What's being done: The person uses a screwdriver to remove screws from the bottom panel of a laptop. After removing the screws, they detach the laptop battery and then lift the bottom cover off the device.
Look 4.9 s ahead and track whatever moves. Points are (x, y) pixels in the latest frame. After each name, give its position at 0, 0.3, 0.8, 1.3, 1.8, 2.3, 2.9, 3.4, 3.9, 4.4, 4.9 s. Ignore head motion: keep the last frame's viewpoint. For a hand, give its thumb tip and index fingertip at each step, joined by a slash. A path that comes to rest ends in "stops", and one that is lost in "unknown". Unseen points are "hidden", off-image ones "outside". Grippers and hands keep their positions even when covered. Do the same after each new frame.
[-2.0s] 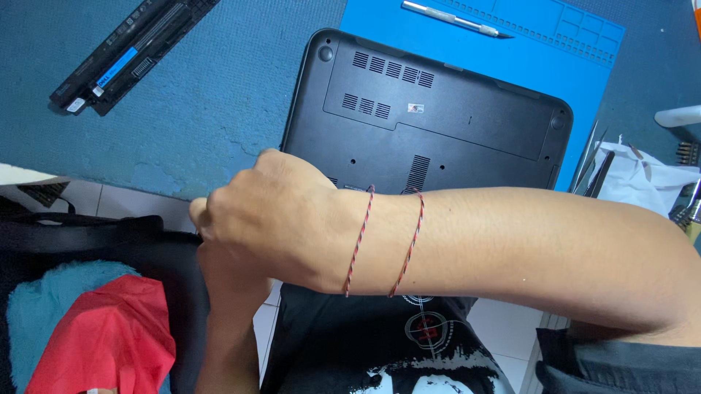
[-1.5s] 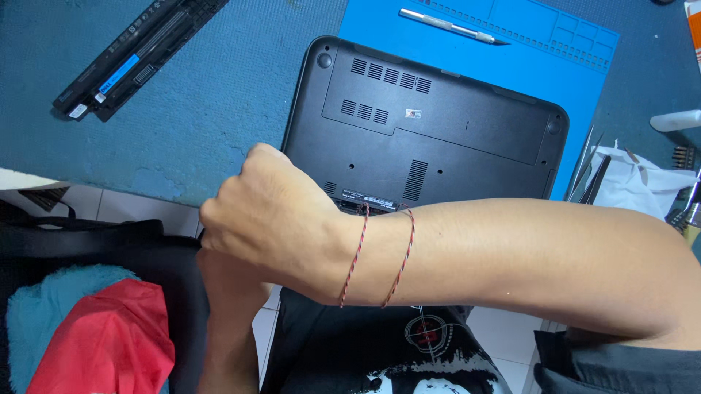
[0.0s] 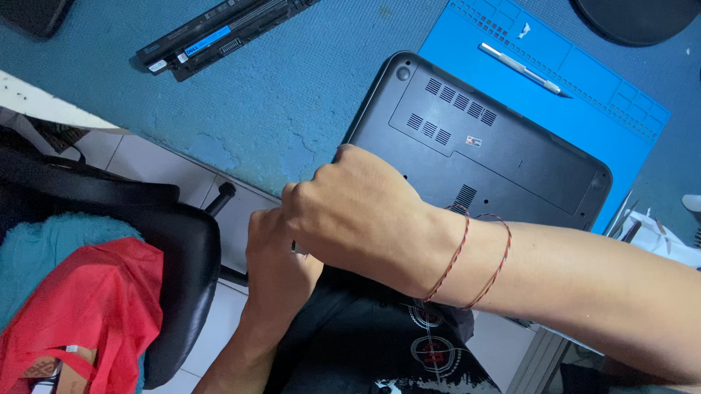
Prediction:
black and red screwdriver: hidden hidden hidden hidden hidden hidden (384, 200) (426, 226) (443, 258) stops
left hand: (311, 239)/(308, 231) (325, 234)/(319, 212) (321, 238)/(316, 216) (320, 239)/(317, 213) (315, 236)/(313, 225) (320, 234)/(317, 201) (344, 233)/(340, 220) (383, 248)/(377, 245) (383, 265)/(381, 258) (379, 266)/(372, 263) (388, 260)/(387, 256)
right hand: (309, 211)/(321, 228) (327, 197)/(330, 204) (317, 199)/(334, 222) (327, 209)/(328, 207) (320, 210)/(322, 212) (311, 203)/(328, 221) (355, 219)/(399, 200) (436, 226)/(435, 225) (464, 259)/(461, 256) (456, 269)/(452, 264) (462, 263)/(457, 264)

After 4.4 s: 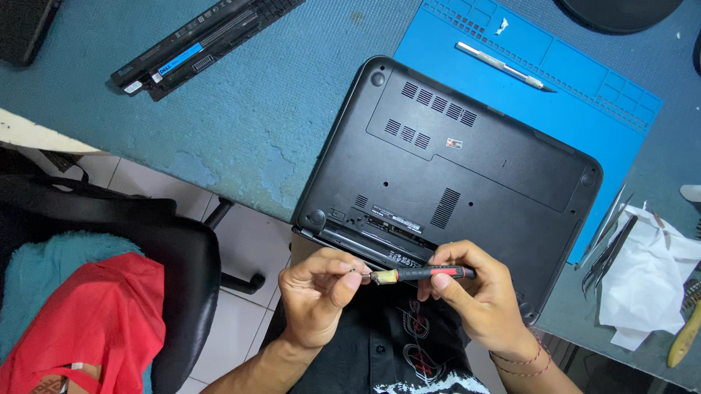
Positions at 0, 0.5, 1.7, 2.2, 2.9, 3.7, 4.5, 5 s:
black and red screwdriver: (418, 274) (420, 269) (417, 276) (422, 282) (404, 300) (444, 180) (404, 17) hidden
left hand: (356, 276)/(348, 274) (363, 270)/(361, 266) (362, 274)/(355, 267) (368, 282)/(356, 271) (350, 295)/(341, 278) (390, 189)/(407, 166) (379, 54)/(390, 46) (369, 54)/(378, 47)
right hand: (434, 275)/(432, 270) (440, 268)/(437, 269) (436, 287)/(436, 280) (444, 293)/(446, 288) (414, 309)/(417, 295) (468, 176)/(472, 166) (401, 9)/outside (385, 20)/outside

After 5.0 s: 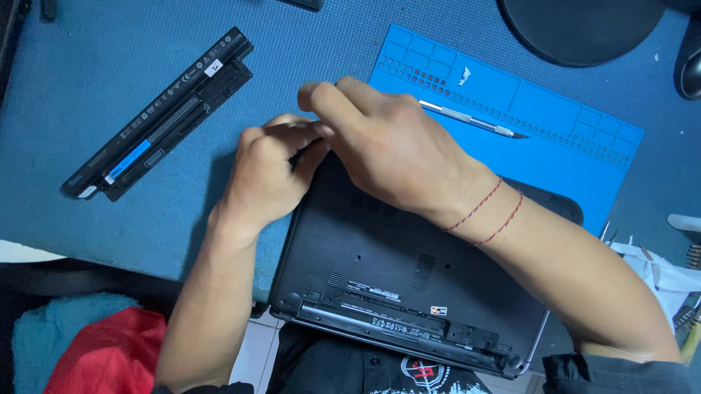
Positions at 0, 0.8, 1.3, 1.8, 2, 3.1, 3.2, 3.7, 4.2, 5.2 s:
left hand: (325, 141)/(333, 133) (323, 147)/(329, 145) (327, 145)/(320, 156) (342, 163)/(316, 177) (336, 162)/(303, 176) (331, 152)/(324, 158) (334, 152)/(326, 160) (336, 149)/(312, 165) (335, 145)/(310, 165) (351, 148)/(325, 150)
right hand: (331, 125)/(310, 111) (343, 125)/(325, 113) (330, 121)/(331, 127) (308, 133)/(315, 131) (318, 130)/(323, 150) (317, 138)/(319, 125) (314, 128)/(330, 145) (319, 134)/(326, 127) (318, 120)/(328, 139) (340, 113)/(343, 130)

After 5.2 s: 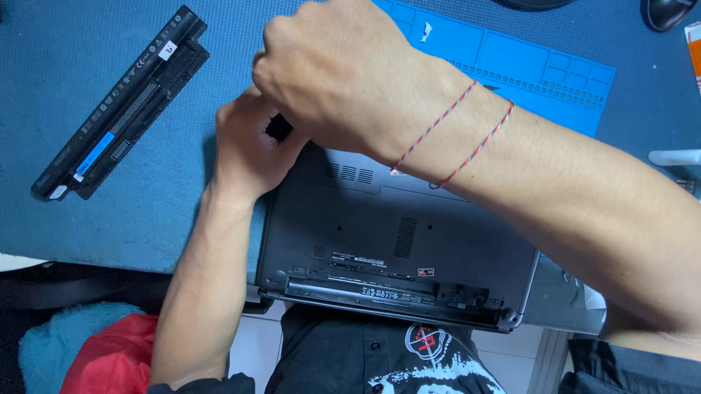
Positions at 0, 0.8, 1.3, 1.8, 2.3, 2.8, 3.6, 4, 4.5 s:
black and red screwdriver: hidden hidden hidden (552, 250) (612, 225) (601, 223) (595, 221) (578, 219) hidden
left hand: (315, 115)/(290, 121) (313, 115)/(303, 112) (387, 178)/(381, 154) (524, 237)/(518, 231) (575, 199)/(568, 196) (570, 196)/(546, 209) (533, 211)/(529, 216) (549, 226)/(555, 213) (549, 228)/(547, 220)
right hand: (296, 77)/(302, 96) (331, 61)/(319, 67) (391, 155)/(413, 146) (554, 249)/(566, 244) (616, 218)/(616, 222) (602, 218)/(606, 224) (602, 211)/(625, 224) (571, 217)/(602, 226) (574, 210)/(592, 219)

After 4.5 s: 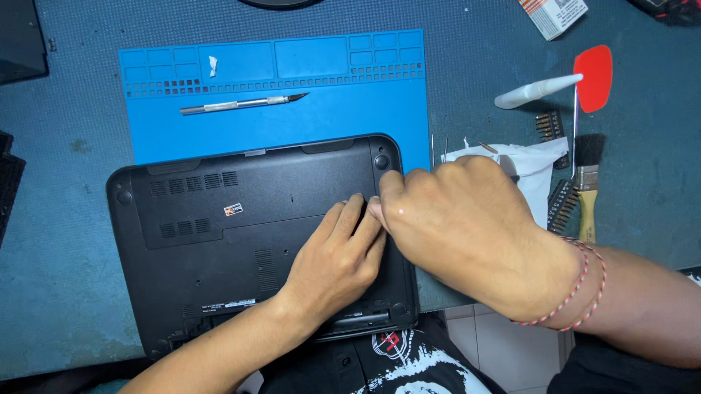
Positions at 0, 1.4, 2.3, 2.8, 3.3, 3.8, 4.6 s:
black and red screwdriver: hidden (374, 316) outside outside (356, 345) (546, 255) (481, 231)
left hand: (373, 226)/(379, 215) (289, 305)/(285, 302) outside/(90, 390) (62, 385)/(66, 382) (343, 353)/(338, 347) (477, 263)/(475, 264) (477, 238)/(480, 229)
right hand: (391, 200)/(413, 203) (383, 278)/(393, 263) (135, 368)/(110, 354) (132, 353)/(136, 343) (340, 334)/(371, 347) (508, 253)/(506, 230) (493, 232)/(488, 209)

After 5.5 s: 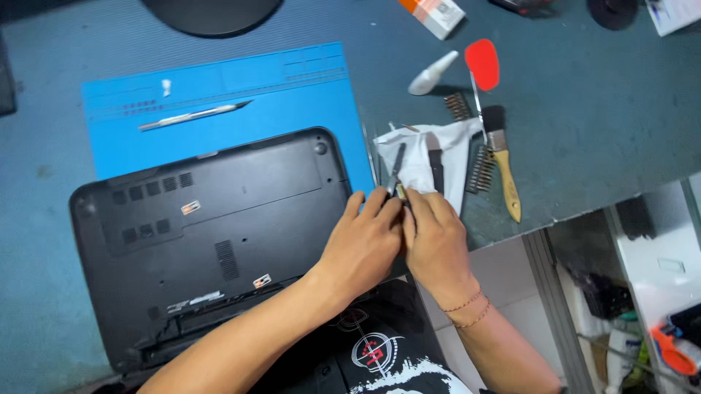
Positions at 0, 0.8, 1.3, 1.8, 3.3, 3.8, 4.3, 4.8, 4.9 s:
black and red screwdriver: (404, 199) (409, 202) (343, 250) stops
black laptop battery: outside outside outside outside (203, 328) (206, 326) (206, 337) stops
left hand: (392, 229)/(395, 218) (393, 235)/(391, 215) (212, 313)/(199, 295) outside (126, 362)/(126, 343) (139, 374)/(130, 353) (157, 371)/(142, 341) (166, 363)/(147, 336) (167, 362)/(147, 335)
right hand: (406, 207)/(406, 190) (404, 215)/(404, 187) (229, 249)/(215, 227) outside (256, 323)/(229, 297) (278, 327)/(243, 290) (267, 329)/(246, 315) (260, 334)/(244, 317) (260, 332)/(246, 316)

